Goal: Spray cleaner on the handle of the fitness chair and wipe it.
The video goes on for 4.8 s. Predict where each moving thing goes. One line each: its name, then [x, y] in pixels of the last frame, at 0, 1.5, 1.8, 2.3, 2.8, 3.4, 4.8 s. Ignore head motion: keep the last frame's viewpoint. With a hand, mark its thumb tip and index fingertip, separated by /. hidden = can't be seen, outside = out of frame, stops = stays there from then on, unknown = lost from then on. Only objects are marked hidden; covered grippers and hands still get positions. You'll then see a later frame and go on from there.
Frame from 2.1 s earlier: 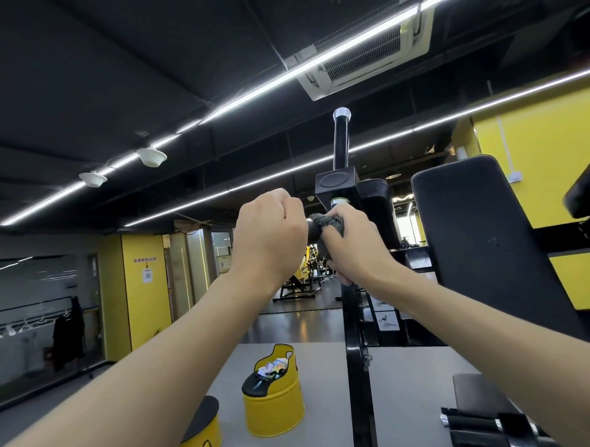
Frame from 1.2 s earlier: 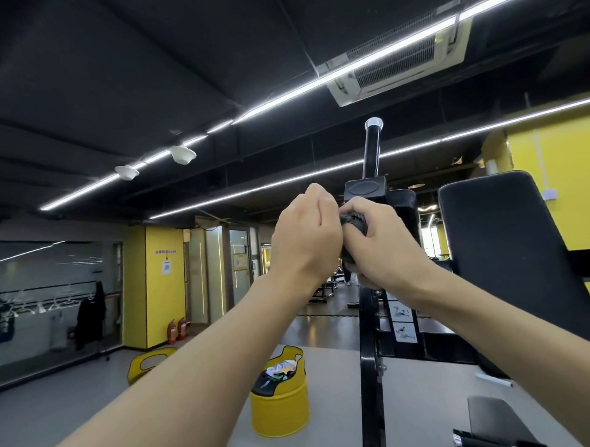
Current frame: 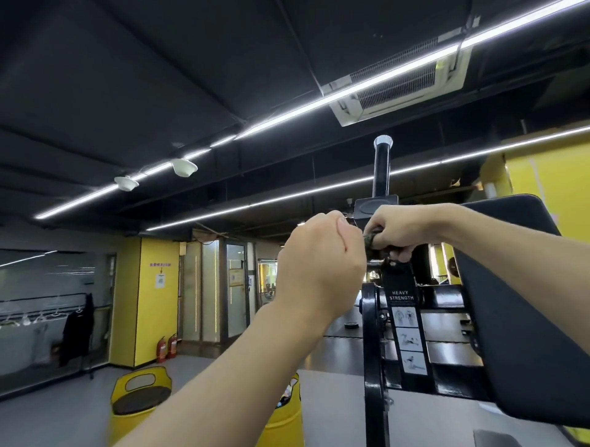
dark gray cleaning cloth: [372, 241] [394, 220] [402, 254] [388, 261] [375, 278] [363, 280] [396, 258]
left hand: [344, 218]/[345, 250] [347, 222]/[360, 228] [346, 231]/[350, 249] [347, 230]/[345, 249] [347, 229]/[346, 251] [348, 229]/[348, 251] [344, 227]/[342, 249]
right hand: [375, 241]/[368, 251] [407, 222]/[391, 217] [408, 265]/[408, 243] [386, 262]/[378, 247] [373, 278]/[366, 266] [351, 283]/[346, 267] [393, 273]/[390, 255]

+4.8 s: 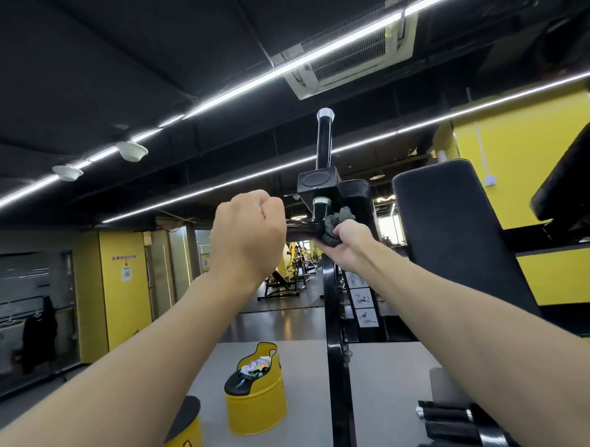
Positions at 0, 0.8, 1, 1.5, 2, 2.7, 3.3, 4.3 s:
dark gray cleaning cloth: [336, 226] [281, 262] [279, 265] [279, 233] [310, 208] [288, 227] [268, 191] [259, 211]
left hand: [268, 200]/[273, 220] [237, 197]/[272, 218] [276, 270]/[304, 291] [284, 239]/[276, 229] [305, 215]/[309, 202] [284, 238]/[286, 216] [263, 198]/[269, 183] [251, 203]/[248, 187]
right hand: [333, 239]/[331, 224] [279, 273]/[259, 261] [273, 267]/[265, 270] [304, 194]/[303, 203] [283, 168]/[293, 185] [263, 183]/[263, 199] [268, 160]/[291, 170] [258, 157]/[274, 167]

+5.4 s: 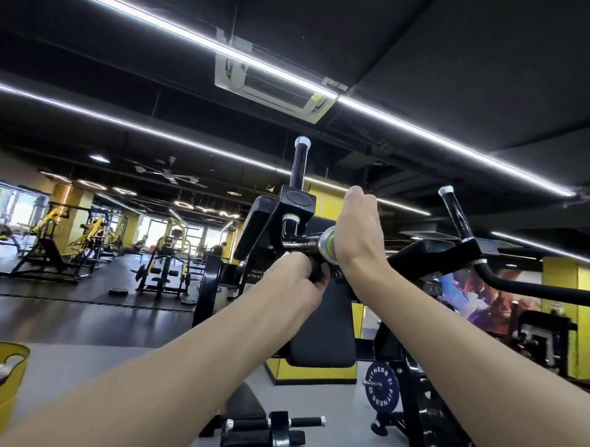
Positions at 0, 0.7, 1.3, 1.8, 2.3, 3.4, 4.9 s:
dark gray cleaning cloth: [316, 268] [331, 402] outside outside outside [490, 402] [565, 335]
left hand: [313, 266]/[314, 249] [326, 395]/[332, 388] outside outside outside [532, 361]/[494, 374] [573, 305]/[555, 303]
right hand: [357, 189]/[339, 203] [341, 343]/[330, 357] outside outside outside [537, 329]/[558, 340] outside

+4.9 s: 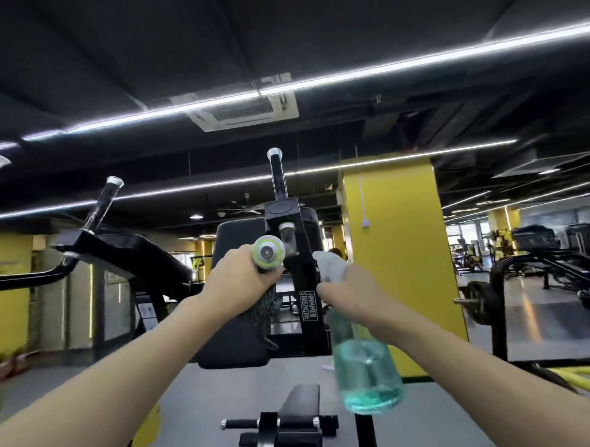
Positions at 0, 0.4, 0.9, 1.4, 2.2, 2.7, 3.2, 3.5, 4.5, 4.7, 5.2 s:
dark gray cleaning cloth: [261, 309] [269, 379] outside outside outside outside [378, 344] [367, 288] [300, 229] [299, 231] [300, 238]
green spray bottle with white nozzle: [360, 355] [338, 369] outside outside outside outside hidden hidden hidden hidden hidden
left hand: [284, 264]/[269, 267] [310, 344]/[297, 334] outside outside outside outside [257, 267]/[262, 278] [262, 224]/[269, 237] [268, 228]/[266, 244] stops
right hand: [318, 294]/[324, 297] [305, 311]/[316, 314] [222, 445]/[242, 435] outside outside outside [377, 348]/[389, 337] [371, 286]/[369, 276] [294, 238]/[295, 237] [302, 243]/[295, 239] [306, 250]/[296, 248]

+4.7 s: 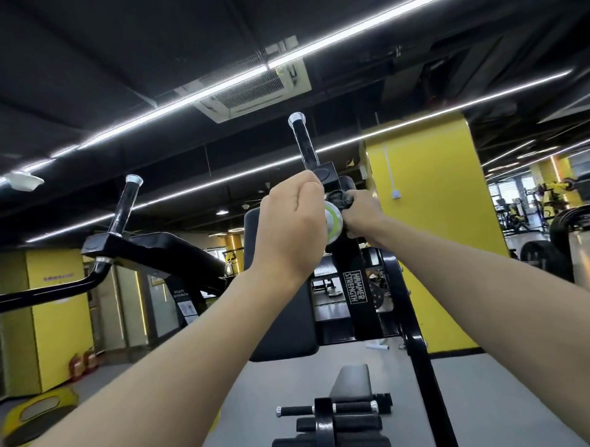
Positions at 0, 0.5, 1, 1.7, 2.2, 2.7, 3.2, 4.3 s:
dark gray cleaning cloth: [340, 201] [344, 208] [346, 212] [353, 210] [342, 206] [320, 206] [319, 208] [348, 183]
left hand: [312, 193]/[313, 214] [311, 193]/[313, 216] [311, 193]/[310, 214] [305, 191]/[311, 212] [312, 182]/[309, 203] [299, 215]/[303, 213] [303, 203]/[308, 213] [310, 183]/[310, 187]
right hand: [345, 215]/[337, 211] [353, 222]/[341, 221] [354, 227]/[339, 224] [354, 227]/[353, 229] [351, 221]/[350, 225] [342, 201]/[329, 202] [341, 211]/[331, 217] [349, 182]/[332, 182]

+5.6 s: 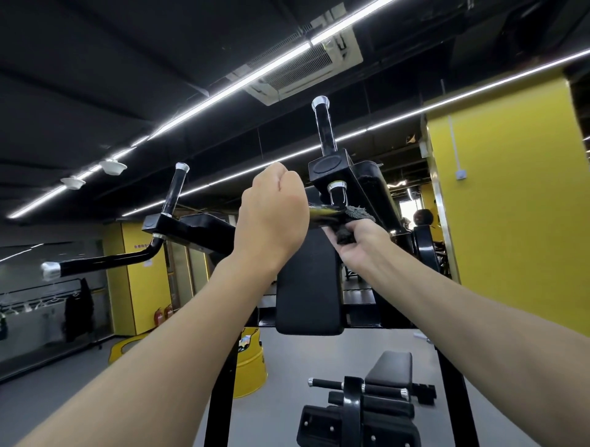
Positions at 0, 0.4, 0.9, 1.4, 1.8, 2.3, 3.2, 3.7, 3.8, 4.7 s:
dark gray cleaning cloth: [350, 224] [342, 230] [308, 259] [294, 241] [313, 198] [317, 207] [292, 214] [291, 209] [284, 215] [343, 173]
left hand: [287, 181]/[288, 196] [289, 183]/[290, 200] [286, 222]/[316, 249] [285, 242]/[289, 232] [315, 200]/[309, 191] [315, 223]/[322, 202] [293, 232]/[305, 219] [288, 232]/[304, 210] [277, 231]/[292, 209] [301, 144]/[307, 158]
right hand: [338, 227]/[338, 219] [329, 231]/[324, 221] [304, 257]/[285, 248] [316, 208]/[304, 189] [301, 163]/[297, 182] [293, 175]/[310, 192] [282, 150]/[285, 192] [290, 160]/[281, 190] [288, 167]/[286, 187] [334, 189]/[339, 172]

